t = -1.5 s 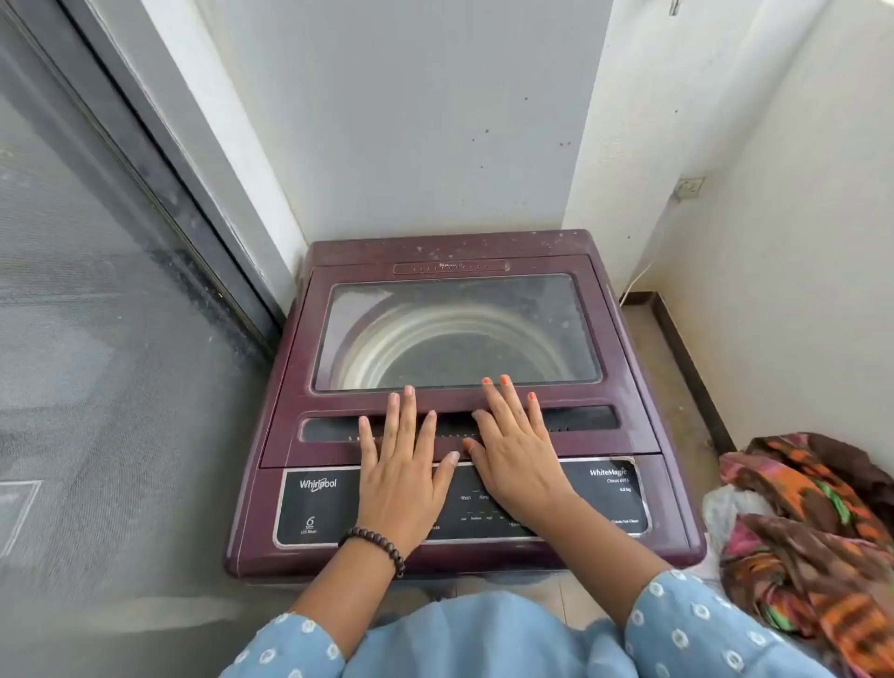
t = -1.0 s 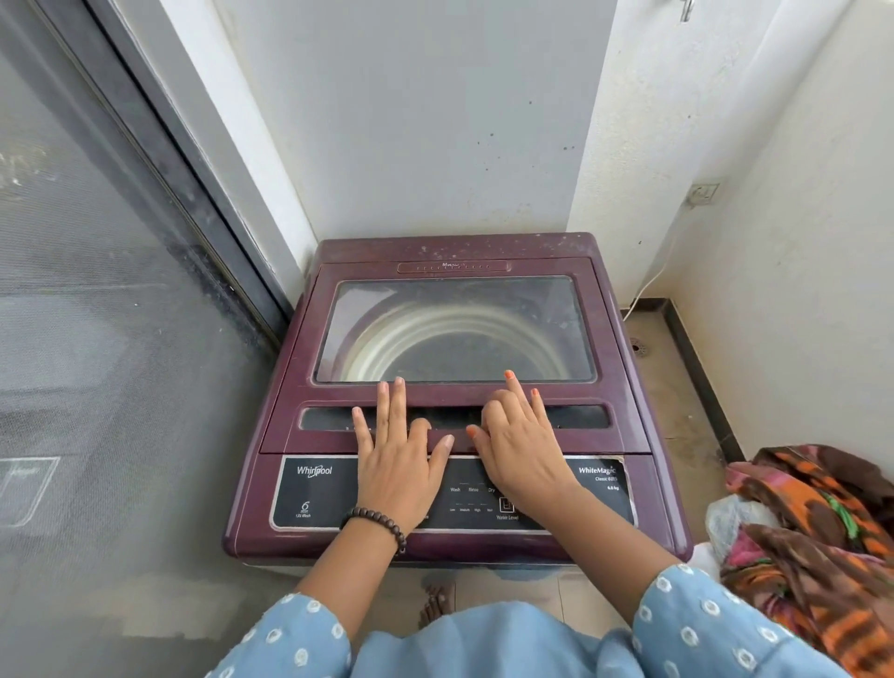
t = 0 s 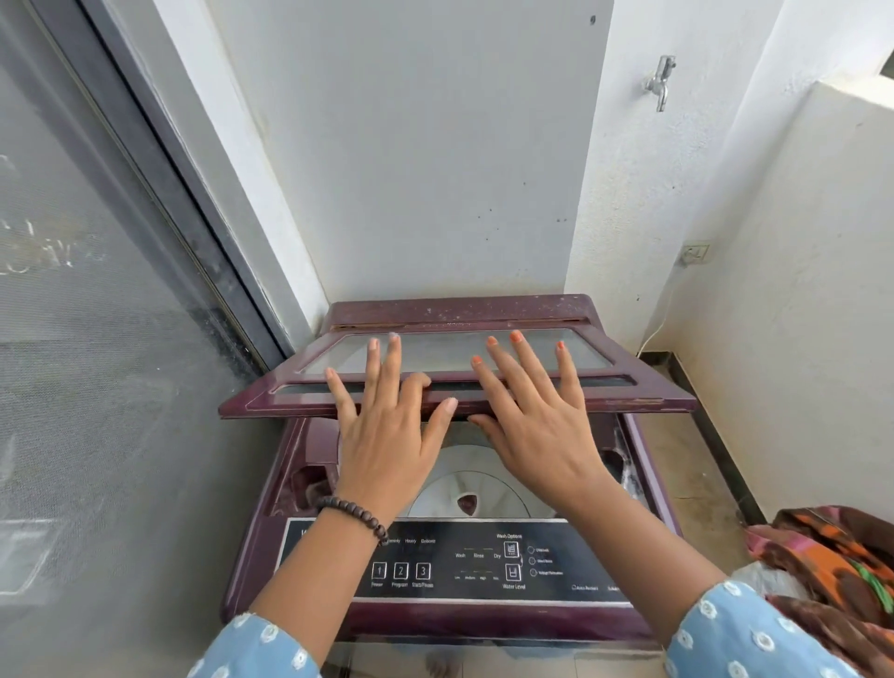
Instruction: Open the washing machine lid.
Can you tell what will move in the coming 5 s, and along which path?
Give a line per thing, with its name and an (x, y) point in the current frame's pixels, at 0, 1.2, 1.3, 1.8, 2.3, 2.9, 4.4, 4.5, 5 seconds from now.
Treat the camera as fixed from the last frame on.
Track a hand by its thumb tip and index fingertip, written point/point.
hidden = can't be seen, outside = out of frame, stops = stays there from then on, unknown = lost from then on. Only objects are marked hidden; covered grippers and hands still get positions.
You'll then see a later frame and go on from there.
maroon washing machine lid with glass window: (455, 361) (454, 251) (453, 247) (453, 239) (453, 236) (453, 237) (443, 237) stops
left hand: (453, 397)/(424, 390) (444, 158)/(412, 107) (444, 145)/(412, 94) (440, 123)/(415, 82) (439, 124)/(422, 106) (436, 141)/(422, 131) (447, 201)/(429, 163) (444, 214)/(426, 175) (424, 276)/(411, 238)
right hand: (478, 407)/(486, 361) (461, 168)/(479, 109) (461, 155)/(479, 101) (463, 126)/(483, 95) (469, 125)/(484, 105) (474, 137)/(489, 115) (463, 184)/(471, 162) (462, 192)/(467, 179) (446, 269)/(455, 243)

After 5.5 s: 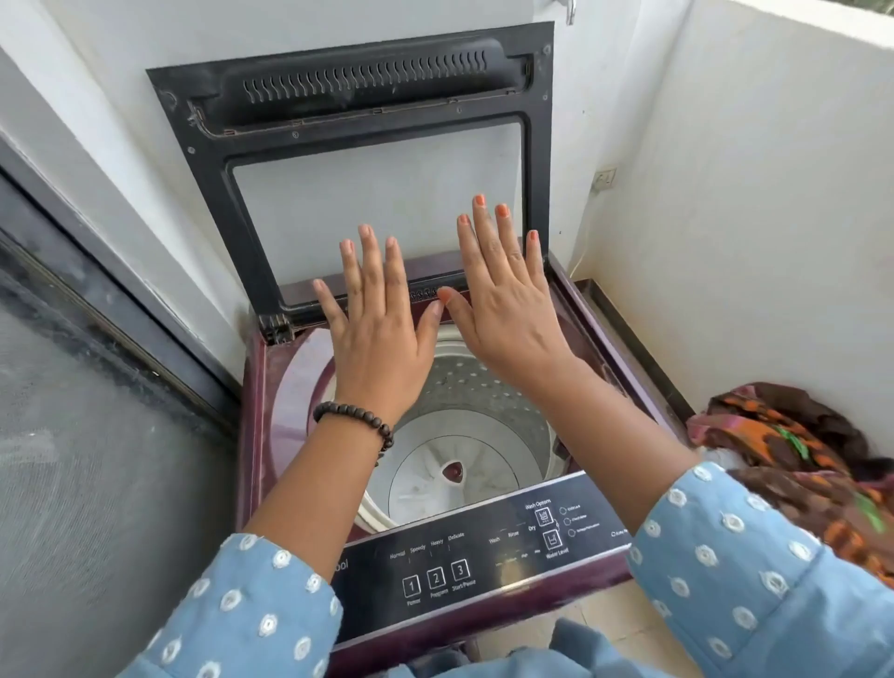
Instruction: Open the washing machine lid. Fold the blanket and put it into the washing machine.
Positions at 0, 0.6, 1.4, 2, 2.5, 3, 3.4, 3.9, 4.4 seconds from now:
brown, pink and orange patterned blanket: (799, 464) (799, 464) (799, 464) (799, 464) (799, 464) (799, 464) (835, 504) outside outside
left hand: (438, 297)/(385, 237) (610, 414)/(560, 338) outside outside outside outside outside outside outside
right hand: (448, 283)/(472, 217) (637, 393)/(665, 323) outside outside outside outside outside outside outside

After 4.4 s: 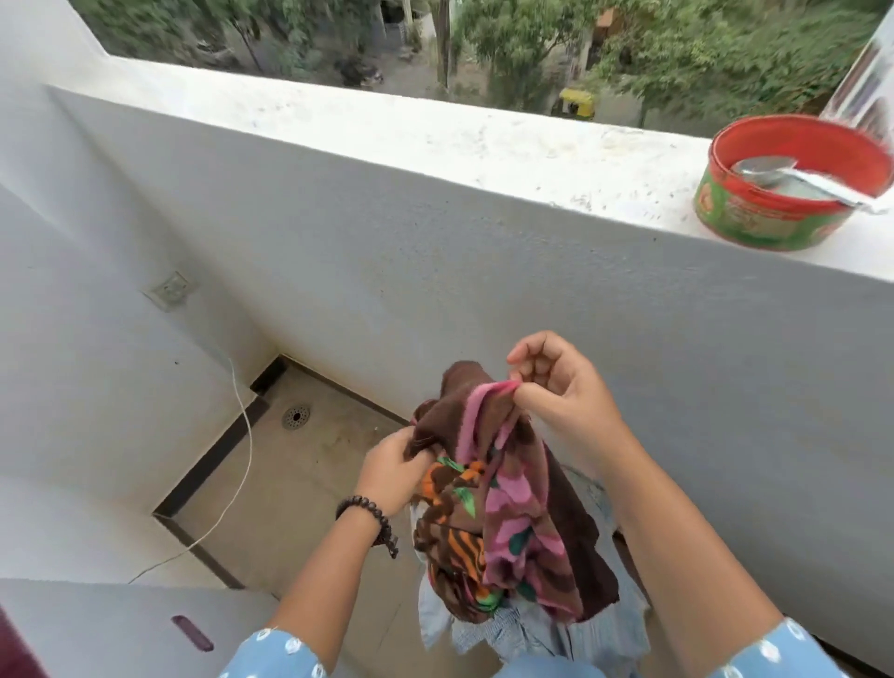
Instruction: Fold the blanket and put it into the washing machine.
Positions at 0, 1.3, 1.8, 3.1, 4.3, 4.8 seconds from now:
brown, pink and orange patterned blanket: (500, 503) (475, 461) (439, 484) (512, 497) (486, 489) (384, 440)
left hand: (435, 444)/(438, 445) (239, 163)/(279, 202) outside/(14, 176) (505, 416)/(501, 347) (471, 325)/(456, 286) outside
right hand: (513, 391)/(511, 368) (465, 374)/(473, 389) (510, 415)/(518, 412) (517, 250)/(485, 238) (457, 318)/(452, 250) (499, 363)/(489, 367)

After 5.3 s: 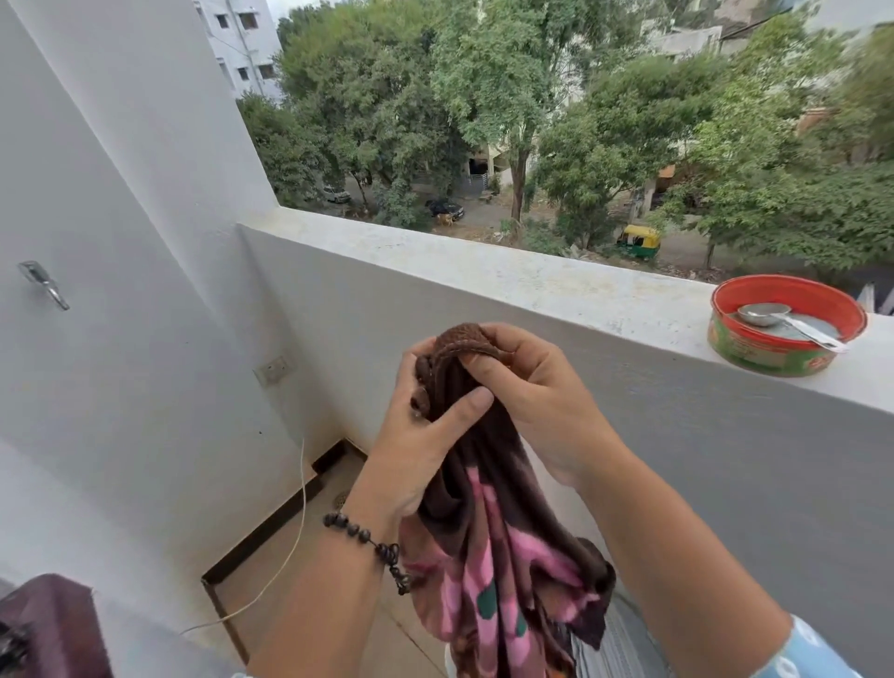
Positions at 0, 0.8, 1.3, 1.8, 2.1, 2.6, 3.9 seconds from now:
brown, pink and orange patterned blanket: (492, 531) (442, 497) (463, 504) (492, 510) (444, 459) (455, 486) (350, 512)
left hand: (494, 383)/(466, 352) (356, 286)/(367, 286) (373, 329)/(376, 329) (483, 375)/(478, 357) (411, 325)/(413, 315) (396, 361)/(403, 352) (225, 395)/(243, 389)
right hand: (465, 356)/(448, 349) (472, 538)/(494, 519) (510, 363)/(496, 371) (458, 344)/(446, 330) (468, 460)/(474, 376) (495, 425)/(477, 417) (382, 516)/(359, 479)

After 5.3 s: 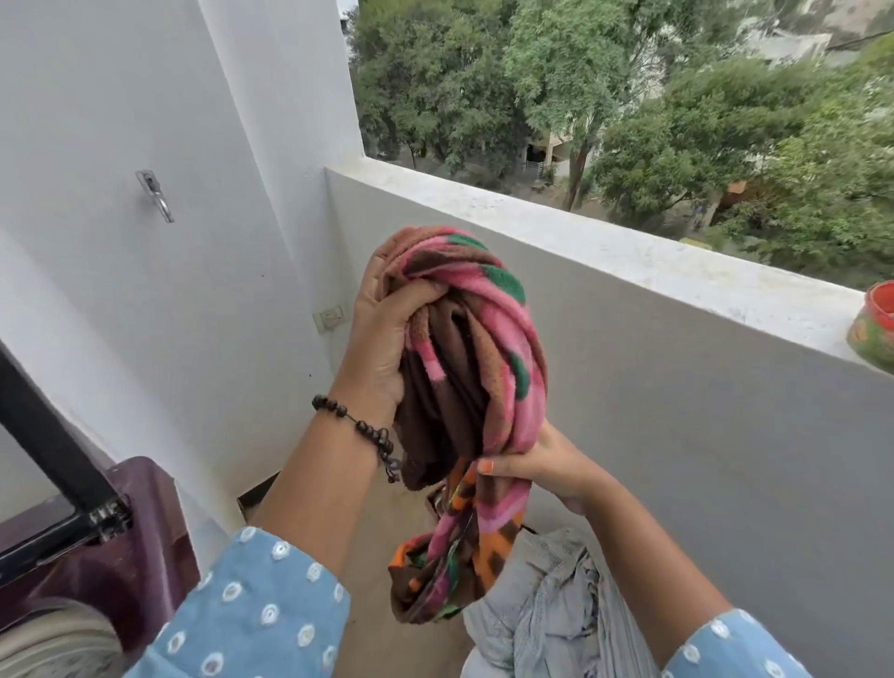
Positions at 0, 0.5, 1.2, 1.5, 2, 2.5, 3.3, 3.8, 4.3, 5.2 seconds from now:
brown, pink and orange patterned blanket: (468, 405) (527, 311) (453, 369) (467, 366) (531, 412) (496, 415) (503, 314) (506, 338) (446, 324) (546, 334)
left hand: (443, 293)/(425, 250) (400, 305)/(389, 237) (391, 233)/(425, 234) (387, 284)/(406, 282) (419, 392)/(368, 235) (489, 348)/(468, 248) (378, 274)/(368, 193) (404, 229)/(391, 185) (332, 207)/(374, 195) (392, 422)/(365, 246)
right hand: (474, 478)/(479, 406) (609, 284)/(625, 274) (468, 489)/(475, 409) (503, 383)/(499, 350) (527, 323)/(510, 309) (516, 379)/(501, 280) (609, 220)/(605, 161) (610, 261)/(617, 227) (485, 487)/(506, 381) (591, 254)/(587, 234)

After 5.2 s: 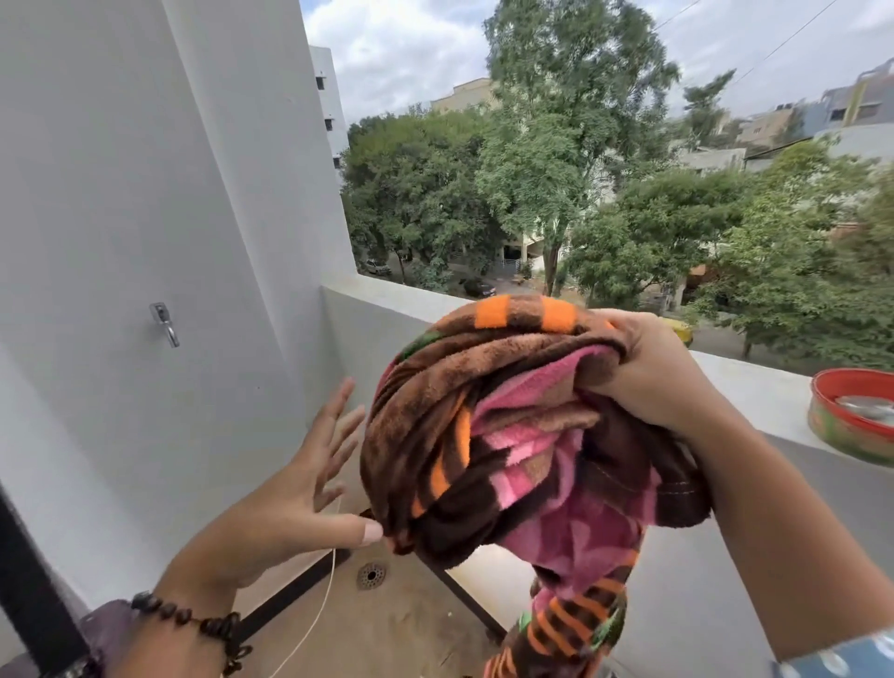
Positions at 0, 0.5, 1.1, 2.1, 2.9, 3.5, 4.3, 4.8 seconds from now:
brown, pink and orange patterned blanket: (528, 447) (524, 502) (520, 449) (555, 541) (592, 482) (538, 415) (531, 437) (597, 499)
left hand: (392, 549)/(363, 379) (514, 398)/(508, 334) (469, 316)/(467, 308) (548, 412)/(506, 363) (514, 450)/(451, 407) (456, 344)/(403, 310) (500, 443)/(416, 420) (602, 504)/(506, 310)
right hand: (558, 374)/(551, 358) (499, 401)/(509, 360) (564, 470)/(566, 408) (574, 487)/(544, 450) (634, 426)/(611, 388) (651, 432)/(608, 341) (570, 433)/(573, 387) (561, 402)/(512, 385)

